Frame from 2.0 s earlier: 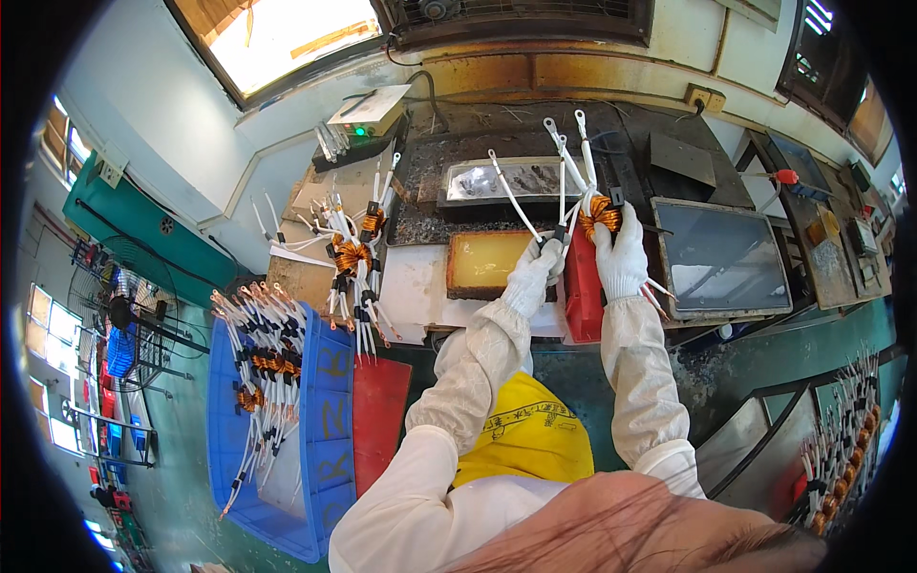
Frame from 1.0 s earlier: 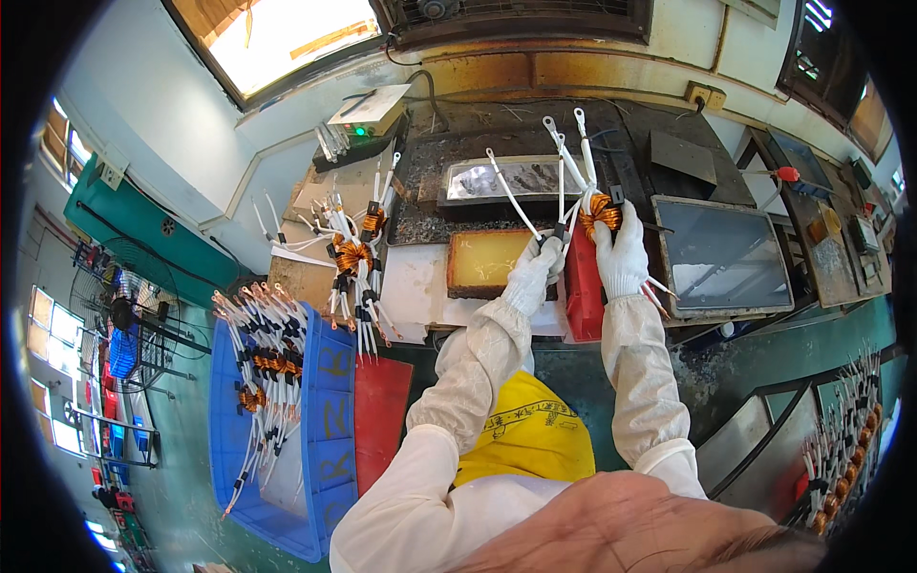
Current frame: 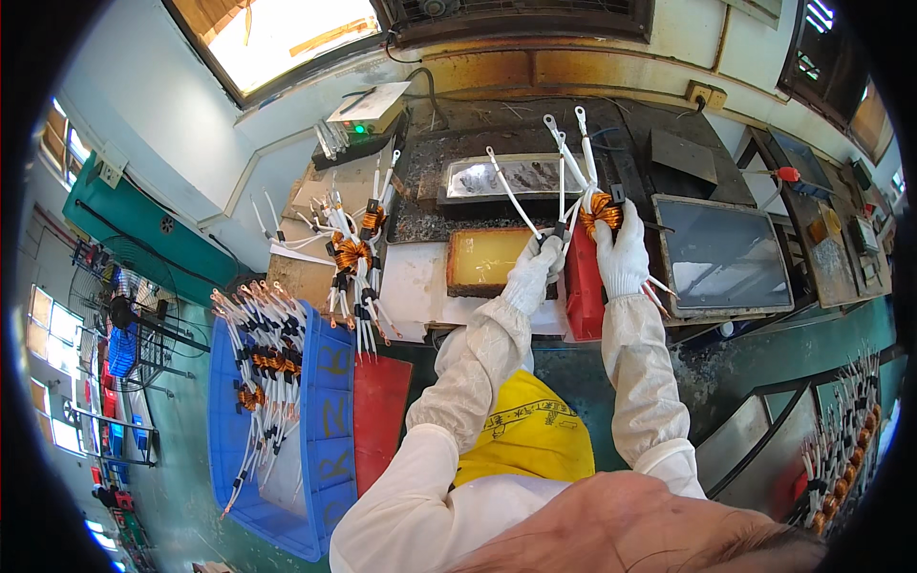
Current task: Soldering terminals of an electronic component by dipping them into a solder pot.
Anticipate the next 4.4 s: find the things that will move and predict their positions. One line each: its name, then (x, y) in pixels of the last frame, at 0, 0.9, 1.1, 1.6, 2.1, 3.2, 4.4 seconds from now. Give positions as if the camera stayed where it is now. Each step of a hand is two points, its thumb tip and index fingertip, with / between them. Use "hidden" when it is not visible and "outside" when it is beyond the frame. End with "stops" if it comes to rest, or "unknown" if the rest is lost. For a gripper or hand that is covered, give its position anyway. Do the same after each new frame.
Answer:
copper toroidal coil with white leads: (602, 213) (604, 213) (607, 211) (600, 193) (428, 220) (374, 249) (347, 242)
left hand: (557, 238)/(563, 236) (555, 230)/(562, 230) (558, 220)/(565, 220) (518, 137)/(525, 141) (330, 145)/(338, 144) (293, 233)/(297, 233) (338, 250)/(329, 250)
right hand: (604, 223)/(628, 200) (603, 221)/(629, 203) (607, 218)/(630, 202) (609, 195)/(612, 180) (424, 219)/(426, 201) (356, 262)/(367, 238) (411, 375)/(403, 364)

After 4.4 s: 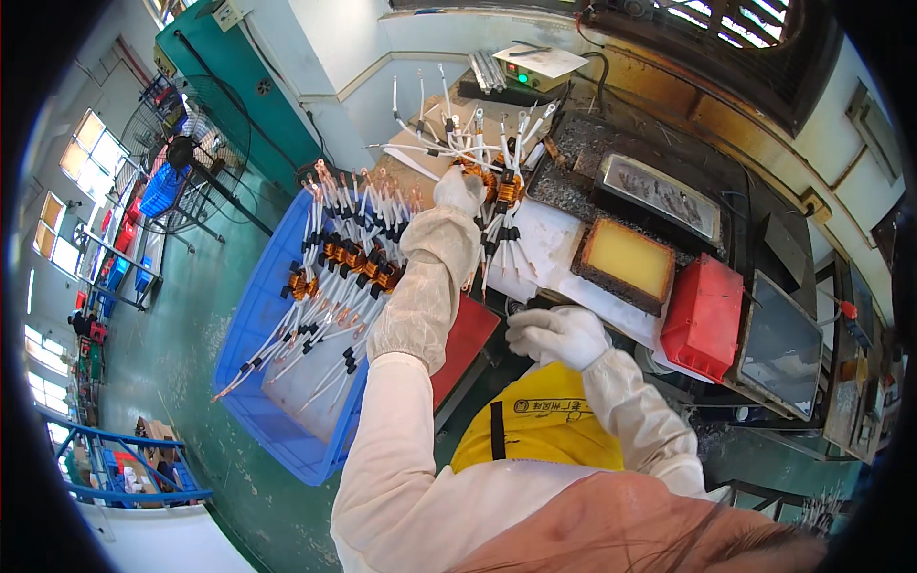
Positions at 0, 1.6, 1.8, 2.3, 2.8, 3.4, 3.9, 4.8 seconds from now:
left hand: (475, 180)/(464, 175) (485, 181)/(497, 181) (444, 231)/(457, 229) (348, 318)/(350, 315) (393, 315)/(393, 311) (279, 299)/(284, 297) (274, 306)/(283, 298) (283, 302)/(285, 305)
right hand: (528, 334)/(514, 319) (552, 326)/(529, 318) (550, 327)/(526, 320) (556, 324)/(532, 316) (609, 345)/(570, 327) (607, 342)/(577, 330) stops

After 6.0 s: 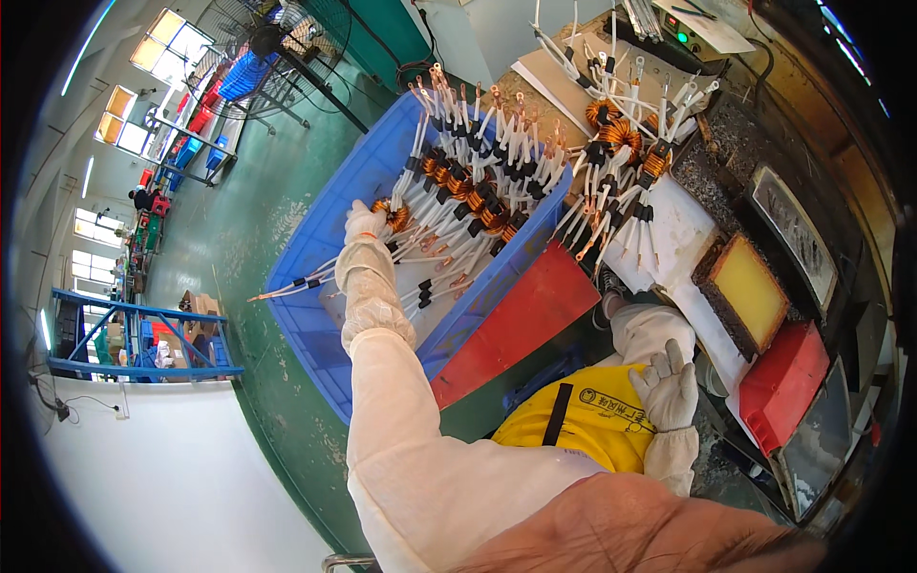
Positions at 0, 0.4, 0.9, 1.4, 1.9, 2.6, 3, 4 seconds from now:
copper toroidal coil with white leads: (390, 215) (396, 221) (327, 210) outside (691, 467) (673, 452) (663, 452) (648, 458)
left hand: (385, 210)/(366, 206) (384, 216)/(377, 227) (308, 179)/(310, 194) (462, 317)/(455, 324) (624, 447)/(618, 439) (653, 463)/(681, 451) (657, 461)/(680, 445) (665, 451)/(668, 441)
right hand: (696, 365)/(673, 341) (691, 363)/(669, 339) (692, 363)/(667, 343) (706, 422)/(672, 393) (727, 500)/(705, 470) (719, 514)/(721, 499) (690, 475)/(693, 456) (687, 497)/(685, 483)

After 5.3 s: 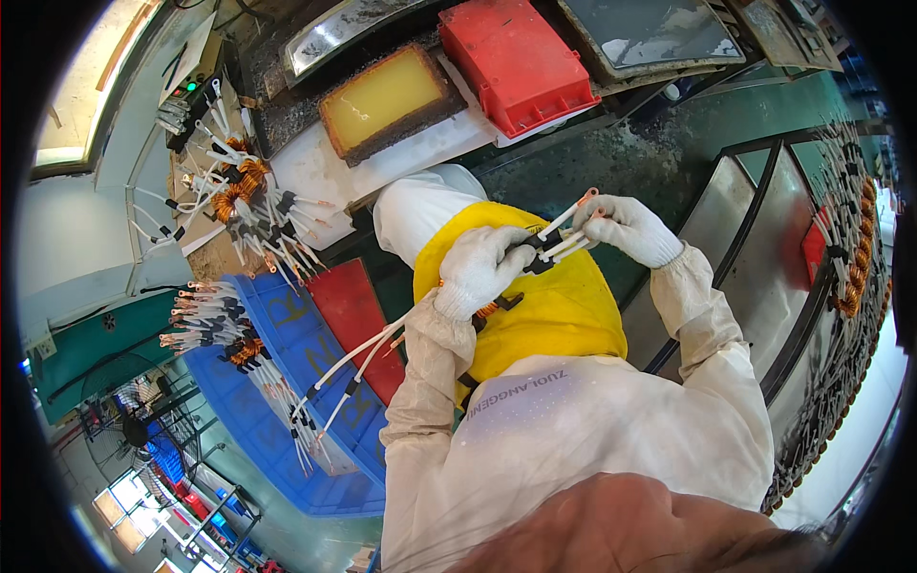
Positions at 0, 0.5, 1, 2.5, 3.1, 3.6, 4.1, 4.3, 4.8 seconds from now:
left hand: (531, 257)/(525, 243) (539, 261)/(528, 243) (519, 246)/(514, 233) (496, 226)/(503, 222) (500, 230)/(506, 225) (501, 231)/(508, 225) (503, 233)/(509, 225) (507, 236)/(513, 226) (476, 253)/(465, 228)
right hand: (586, 230)/(580, 229) (610, 276)/(600, 261) (641, 214)/(631, 223) (608, 165)/(585, 169) (599, 150)/(584, 155) (631, 158)/(598, 166) (625, 179)/(611, 177) (625, 182)/(611, 180) (521, 318)/(502, 305)

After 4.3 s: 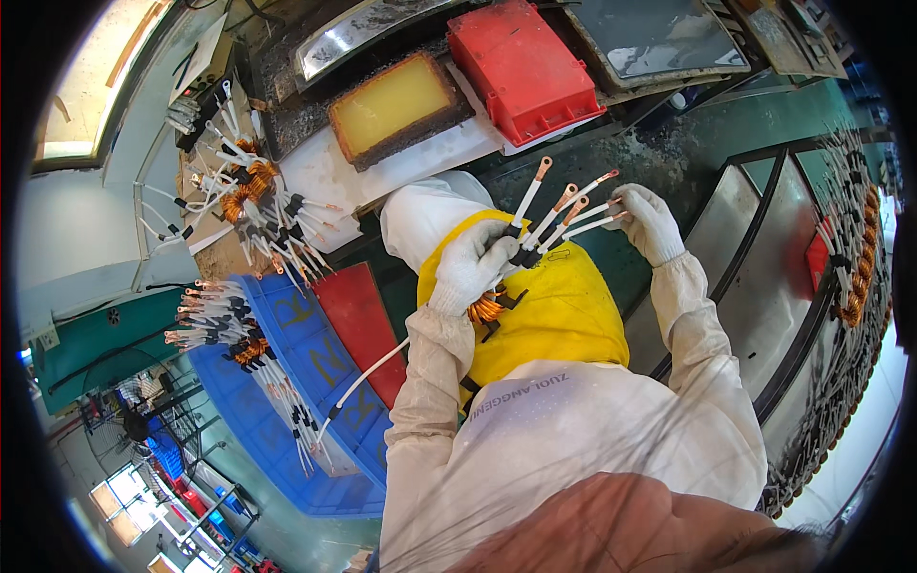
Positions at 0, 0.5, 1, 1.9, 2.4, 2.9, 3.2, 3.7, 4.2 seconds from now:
copper toroidal coil with white leads: (486, 302) (480, 308) (473, 287) (467, 248) (462, 250) (464, 244) (459, 251) (462, 239) (478, 226)
left hand: (511, 244)/(517, 235) (480, 261)/(469, 236) (437, 345)/(423, 310) (415, 314)/(410, 298) (311, 294)/(308, 274) (332, 286)/(340, 246) (318, 242)/(351, 237) (316, 248)/(345, 232) (325, 273)/(331, 254)
right hand: (628, 192)/(615, 190) (523, 326)/(505, 312) (513, 307)/(475, 283) (481, 263)/(451, 227) (480, 261)/(455, 223) (479, 257)/(455, 219) (477, 259)/(454, 222) (473, 251)/(460, 209) (477, 248)/(463, 208)

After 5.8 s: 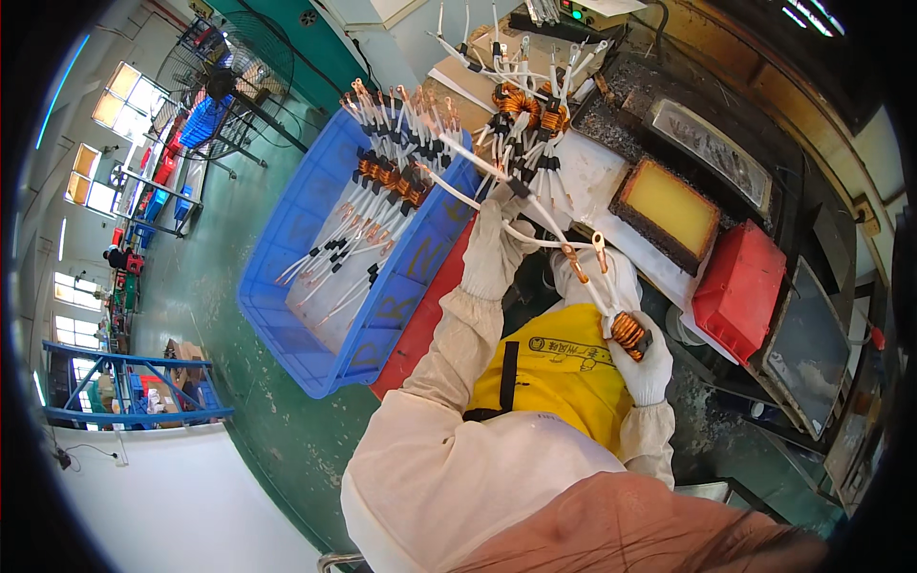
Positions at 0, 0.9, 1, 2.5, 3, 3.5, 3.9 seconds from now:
copper toroidal coil with white leads: (629, 334) (636, 321) (634, 321) (635, 330) (629, 331) (634, 327) (693, 316)
left hand: (485, 201)/(513, 185) (554, 343)/(560, 343) (549, 339)/(556, 338) (532, 327)/(542, 329) (497, 276)/(517, 283) (497, 275)/(515, 284) (562, 259)/(574, 269)

